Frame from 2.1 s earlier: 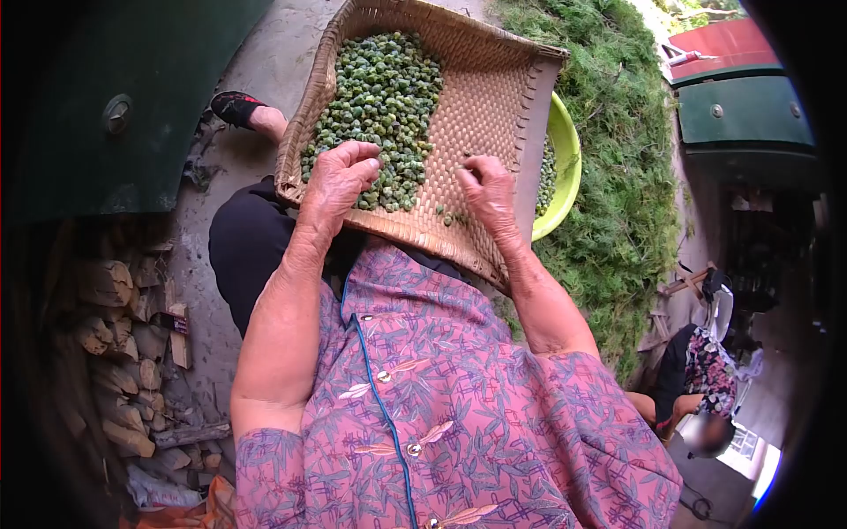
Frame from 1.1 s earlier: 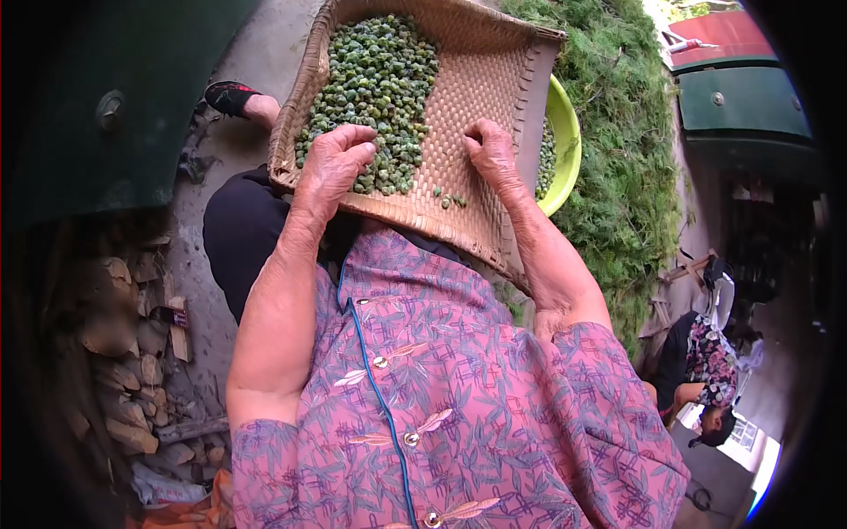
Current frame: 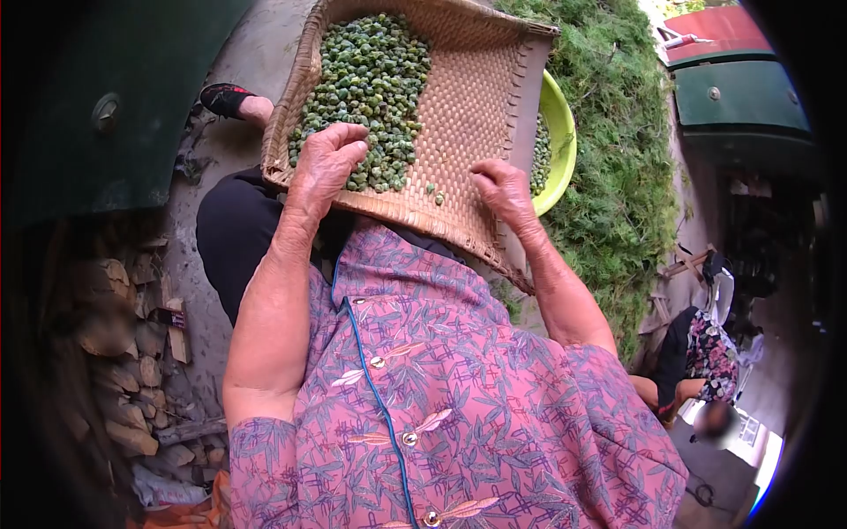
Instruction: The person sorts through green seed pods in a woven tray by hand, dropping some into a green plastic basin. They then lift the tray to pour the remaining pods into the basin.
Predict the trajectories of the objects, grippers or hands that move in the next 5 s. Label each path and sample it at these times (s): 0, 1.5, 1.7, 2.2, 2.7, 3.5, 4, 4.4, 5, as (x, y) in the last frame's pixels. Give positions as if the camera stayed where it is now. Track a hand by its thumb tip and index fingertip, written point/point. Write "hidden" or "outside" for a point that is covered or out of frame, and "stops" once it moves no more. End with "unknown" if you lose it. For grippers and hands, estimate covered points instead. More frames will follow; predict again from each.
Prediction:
left hand: (365, 144)/(368, 133) (311, 141)/(315, 126) (316, 141)/(318, 127) (327, 143)/(329, 134) (328, 140)/(329, 130) (335, 141)/(337, 131) stops
right hand: (475, 179)/(474, 170) (415, 136)/(415, 130) (424, 135)/(423, 133) (418, 151)/(412, 143) (444, 128)/(443, 123) (402, 139)/(402, 125) (439, 157)/(436, 142) (425, 160)/(416, 146) (425, 49)/(425, 29)

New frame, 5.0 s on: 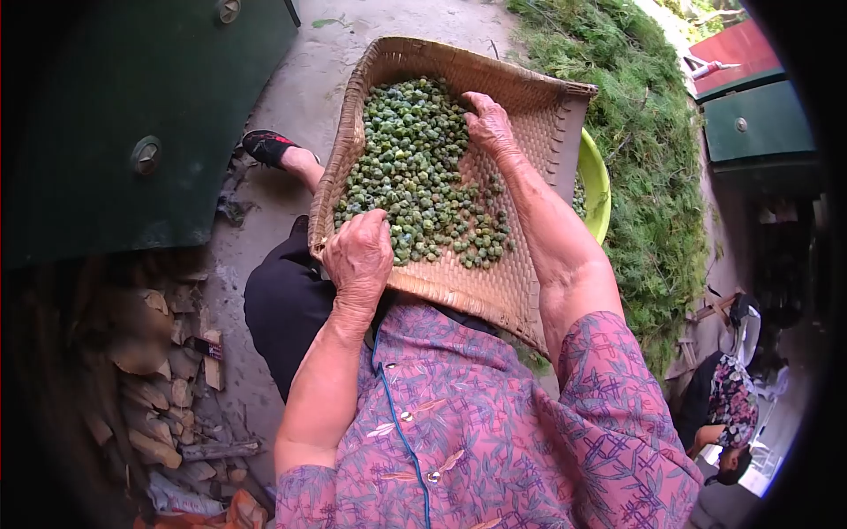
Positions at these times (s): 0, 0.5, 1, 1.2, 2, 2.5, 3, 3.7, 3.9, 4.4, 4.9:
woven wicker tray: (453, 181) (453, 181) (453, 181) (453, 181) (453, 181) (456, 189) (479, 183) (473, 165) (433, 146) (428, 148) (416, 160)
left hand: (383, 226)/(380, 216) (383, 223)/(379, 216) (385, 221)/(380, 215) (385, 224)/(380, 216) (387, 226)/(382, 219) (330, 222)/(295, 198) (376, 257)/(369, 226) (359, 243)/(352, 210) (322, 227)/(313, 196) (317, 204)/(306, 190) (208, 239)/(216, 225)
right hand: (466, 115)/(465, 93) (459, 151)/(456, 139) (447, 194)/(444, 186) (444, 239)/(445, 222) (485, 224)/(480, 204) (563, 247)/(578, 230) (601, 239)/(591, 244) (594, 215)/(585, 217) (563, 180)/(553, 189) (538, 186)/(539, 185) (457, 262)/(463, 241)

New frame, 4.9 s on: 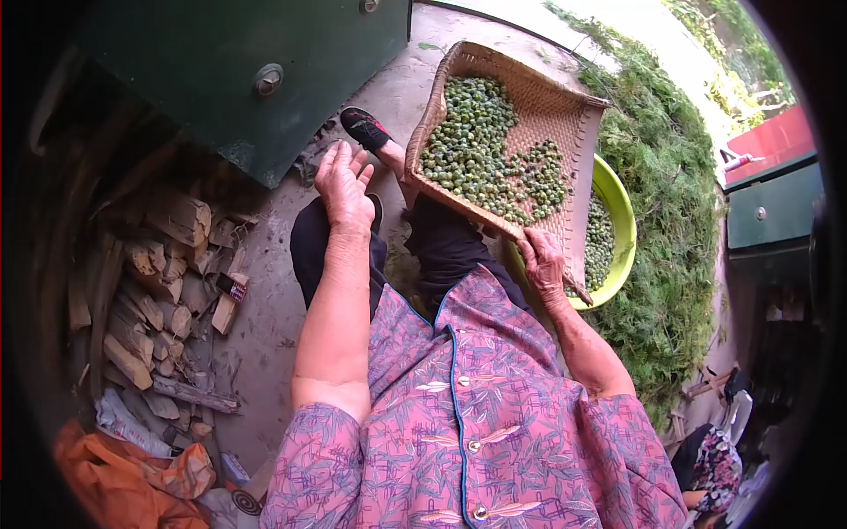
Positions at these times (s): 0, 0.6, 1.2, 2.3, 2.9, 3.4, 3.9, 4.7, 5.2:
woven wicker tray: (510, 156) (504, 154) (504, 153) (487, 150) (486, 144) (497, 164) stops
left hand: (342, 142)/(342, 142) (308, 151)/(317, 150) (296, 171)/(301, 168) (369, 148)/(375, 146) (428, 140)/(431, 137) (412, 130)/(410, 126) (416, 136)/(413, 133) (447, 92)/(446, 91) (411, 102)/(412, 101)
right hand: (520, 244)/(527, 229) (523, 243)/(519, 229) (524, 244)/(519, 232) (520, 245)/(521, 235) (521, 268)/(524, 251) (541, 226)/(542, 210) (596, 217)/(594, 192) (472, 287)/(469, 287) unknown

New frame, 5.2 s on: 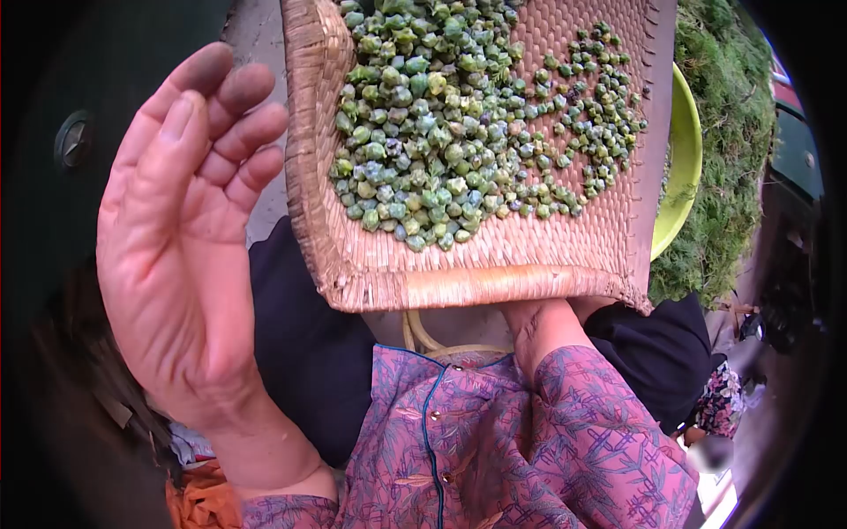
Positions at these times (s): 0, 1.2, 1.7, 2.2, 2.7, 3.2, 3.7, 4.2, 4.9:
woven wicker tray: (479, 126) (558, 102) (590, 101) (571, 96) (563, 92) (551, 84) (532, 80) (509, 75) (509, 75)
lime green plastic basin: hidden (702, 242) (717, 217) (692, 198) (686, 192) stops
left hand: (169, 114)/(215, 59) (533, 271)/(541, 265) (556, 286)/(573, 275) (526, 272)/(542, 265) (532, 275)/(548, 260) (529, 291)/(548, 253) (525, 288)/(541, 247) (611, 154)/(604, 137) (635, 195)/(651, 173)

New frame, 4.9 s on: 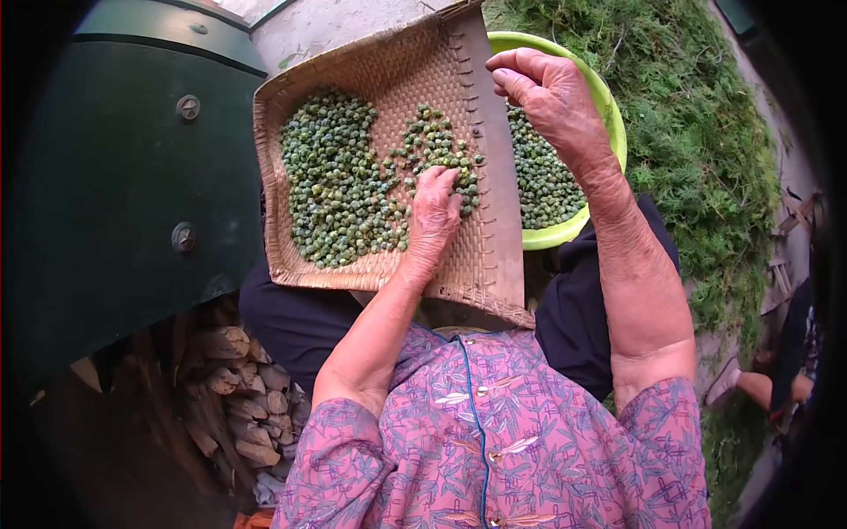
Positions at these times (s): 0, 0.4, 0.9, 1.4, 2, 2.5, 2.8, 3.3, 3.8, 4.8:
left hand: (460, 197)/(459, 173) (463, 177)/(459, 155) (472, 152)/(459, 135) (450, 165)/(449, 138) (464, 163)/(447, 136) (462, 180)/(453, 158) (450, 192)/(444, 173) (467, 194)/(456, 169) (479, 191)/(466, 158) (472, 186)/(475, 167)
right hand: (495, 73)/(491, 66) (506, 70)/(499, 64) (511, 69)/(504, 62) (505, 70)/(499, 61) (468, 144)/(464, 132) (587, 67)/(579, 62) (708, 73)/(696, 59) (595, 59)/(582, 51) (580, 61)/(563, 53) (573, 60)/(558, 52)

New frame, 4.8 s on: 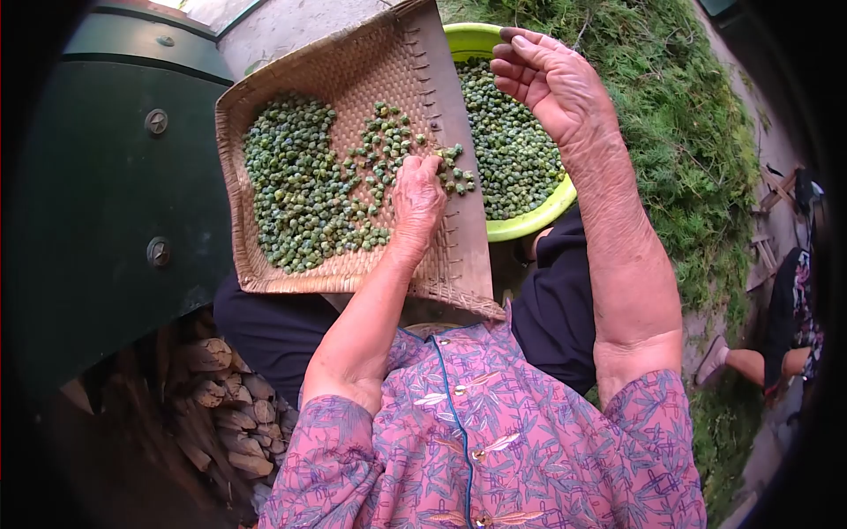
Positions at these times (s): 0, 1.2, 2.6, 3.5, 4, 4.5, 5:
left hand: (431, 179)/(433, 160) (441, 170)/(443, 159) (390, 327)/(394, 314) (387, 221)/(386, 210) (394, 212)/(403, 205) (396, 215)/(403, 202) (387, 200)/(385, 185)

